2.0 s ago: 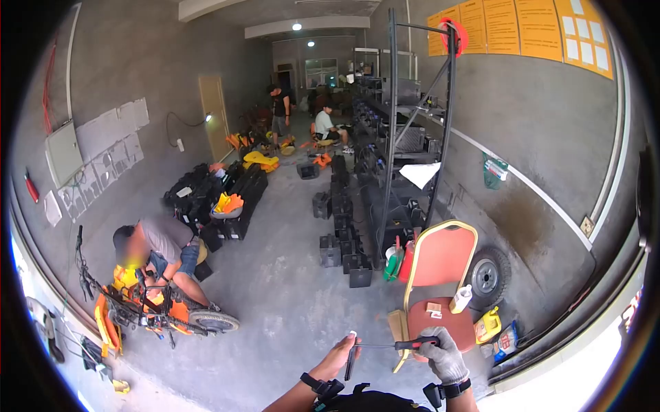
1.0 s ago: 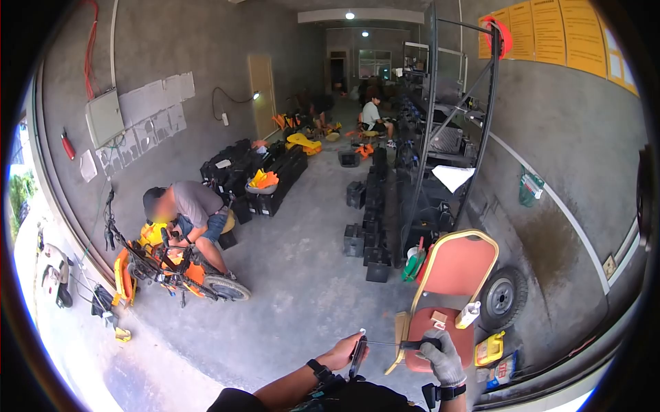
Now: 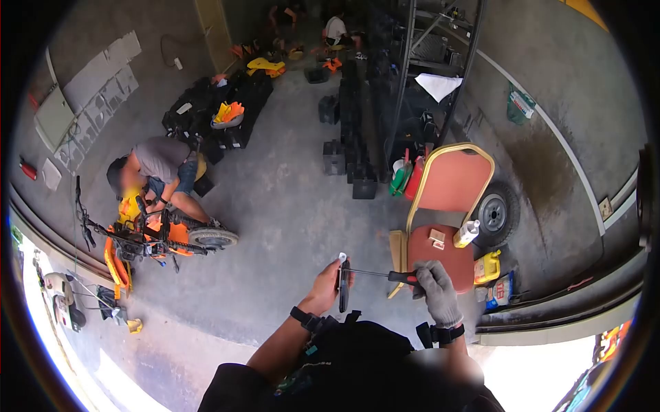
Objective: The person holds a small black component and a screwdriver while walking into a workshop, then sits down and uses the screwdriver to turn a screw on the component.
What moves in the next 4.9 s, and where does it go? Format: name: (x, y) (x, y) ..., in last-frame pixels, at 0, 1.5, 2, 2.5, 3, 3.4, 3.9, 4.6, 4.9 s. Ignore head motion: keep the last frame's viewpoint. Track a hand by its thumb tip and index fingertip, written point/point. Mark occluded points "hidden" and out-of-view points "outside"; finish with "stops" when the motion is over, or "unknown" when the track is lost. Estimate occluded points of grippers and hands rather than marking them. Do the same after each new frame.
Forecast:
left hand: (336, 259)/(351, 260) (333, 272)/(343, 269) (335, 274)/(344, 272) (332, 269)/(343, 269) (333, 266)/(345, 270) (328, 266)/(343, 267) (328, 267)/(344, 266) (329, 269)/(345, 270) (330, 270)/(346, 271)

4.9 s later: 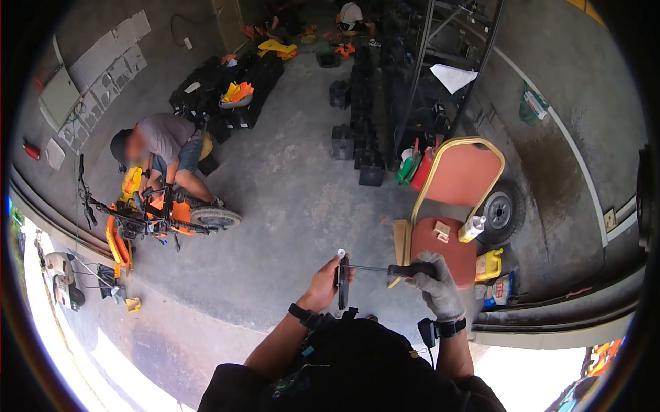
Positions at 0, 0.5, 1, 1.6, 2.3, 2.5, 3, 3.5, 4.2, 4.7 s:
black and red handled screwdriver: (391, 270) (390, 271) (391, 273) (393, 273) (391, 272) (390, 274) (392, 275) (420, 251) (412, 260) (453, 264)
black oval component with metal bracket: (343, 282) (341, 283) (343, 282) (344, 284) (343, 284) (344, 284) (343, 285) (347, 285) (397, 296) (431, 296)
left hand: (335, 256)/(350, 258) (336, 258)/(349, 260) (337, 257)/(350, 258) (337, 258)/(351, 259) (335, 257)/(351, 260) (335, 257)/(351, 260) (336, 259)/(352, 263) (338, 257)/(356, 261) (395, 265)/(405, 265) (440, 272)/(443, 273)
right hand: (420, 271)/(420, 259) (422, 271)/(420, 262) (421, 272)/(419, 266) (423, 272)/(421, 264) (416, 278)/(416, 266) (421, 275)/(419, 262) (420, 279)/(420, 267) (448, 269)/(432, 262) (411, 277)/(421, 267) (451, 279)/(459, 272)

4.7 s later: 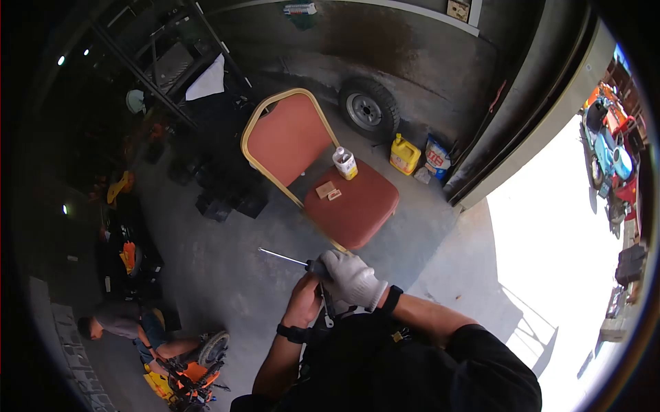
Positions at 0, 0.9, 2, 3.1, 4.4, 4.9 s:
black and red handled screwdriver: (308, 265) (456, 230) (491, 285) (458, 240) (444, 243) (438, 253)
black oval component with metal bracket: (326, 300) (416, 257) (467, 269) (435, 237) (420, 237) (415, 244)
left hand: (317, 270)/(326, 262) (442, 235)/(447, 246) (481, 280)/(468, 282) (453, 239)/(444, 245) (439, 242)/(432, 247) (432, 250)/(425, 253)
right hand: (322, 276)/(323, 263) (443, 242)/(455, 240) (482, 277)/(486, 281) (447, 238)/(451, 238) (433, 239)/(438, 240) (427, 248)/(431, 250)

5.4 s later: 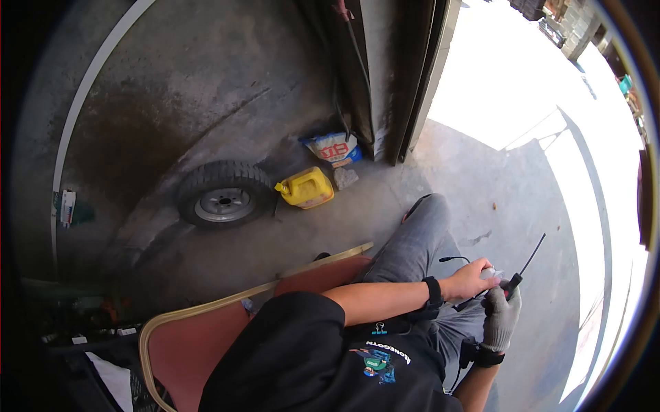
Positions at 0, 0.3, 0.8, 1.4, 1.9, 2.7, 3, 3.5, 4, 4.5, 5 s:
black and red handled screwdriver: (518, 277) (512, 279) (518, 284) (512, 284) (505, 281) (520, 280) (510, 278) (522, 286) (504, 284) (504, 285) (510, 306)
black oval component with metal bracket: (477, 291) (487, 285) (488, 288) (472, 293) (468, 298) (473, 279) (470, 285) (471, 280) (483, 266) (481, 266) (479, 292)
left hand: (497, 280)/(490, 271) (496, 293)/(497, 269) (499, 293)/(496, 271) (491, 269)/(488, 284) (493, 281)/(487, 287) (487, 246)/(495, 269) (483, 250)/(498, 276) (483, 245)/(498, 270) (480, 230)/(503, 256) (479, 226)/(501, 252) (474, 224)/(490, 240)
right hand: (497, 284)/(496, 285) (496, 293)/(494, 294) (499, 291)/(496, 292) (493, 290)/(501, 285) (494, 290)/(506, 285) (498, 290)/(503, 287) (497, 288)/(507, 284) (498, 293)/(503, 289) (476, 292)/(479, 287) (474, 293)/(479, 290) (473, 324)/(482, 307)

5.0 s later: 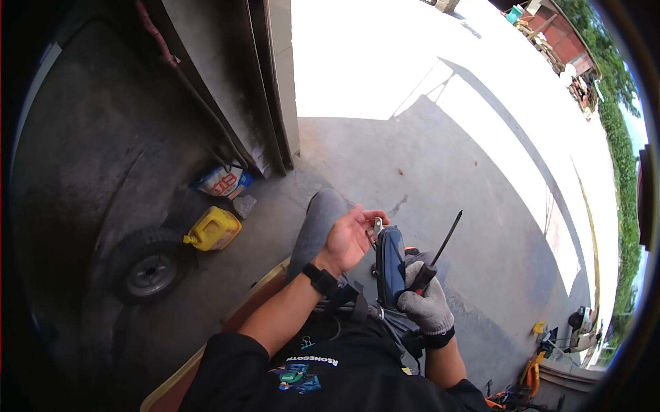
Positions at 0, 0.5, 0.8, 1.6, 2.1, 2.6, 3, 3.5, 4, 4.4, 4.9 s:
black and red handled screwdriver: (430, 269) (433, 271) (415, 277) (409, 264) (396, 266) (377, 259) (378, 261) (417, 250) (411, 245) (395, 252) (396, 272)
black oval component with metal bracket: (391, 268) (393, 269) (374, 275) (370, 268) (359, 269) (340, 267) (341, 268) (380, 249) (374, 236) (363, 238) (355, 237)
left hand: (359, 206)/(383, 214) (374, 225)/(384, 213) (371, 223)/(381, 214) (340, 224)/(350, 215) (341, 231)/(345, 219) (320, 229)/(327, 224) (309, 224)/(318, 223) (297, 218)/(309, 219) (352, 222)/(376, 230) (348, 217)/(377, 224) (344, 213)/(371, 227)
right hand: (398, 301)/(401, 281) (404, 299)/(410, 281) (389, 304)/(393, 285) (386, 293)/(389, 279) (376, 292)/(381, 280) (361, 285)/(365, 275) (362, 285)/(366, 276) (394, 271)/(398, 264) (384, 261)/(387, 257) (379, 267)/(381, 264) (406, 293)/(408, 271)

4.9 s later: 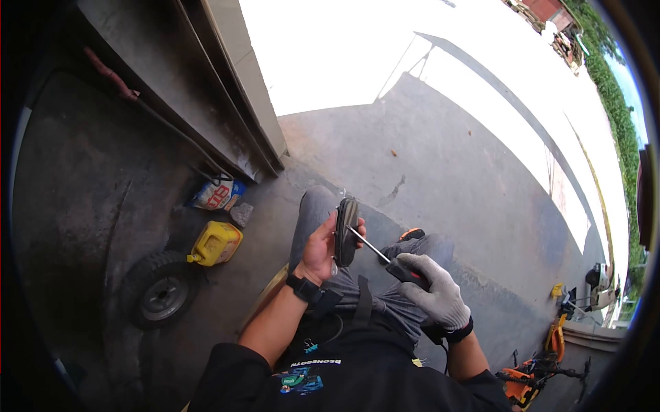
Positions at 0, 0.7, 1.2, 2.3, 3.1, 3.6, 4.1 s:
black and red handled screwdriver: (392, 264) (391, 263) (395, 259) (393, 244) (394, 245) (395, 247) (400, 249)
left hand: (330, 209)/(361, 219) (327, 212)/(355, 219) (335, 214)/(350, 225) (330, 214)/(346, 225) (330, 214)/(347, 225) (332, 216)/(351, 224) (337, 216)/(354, 226)
right hand: (406, 284)/(405, 261) (412, 281)/(410, 262) (419, 256)/(415, 258) (423, 244)/(427, 234) (434, 242)/(428, 235) (433, 252)/(429, 242) (429, 250)/(425, 244)

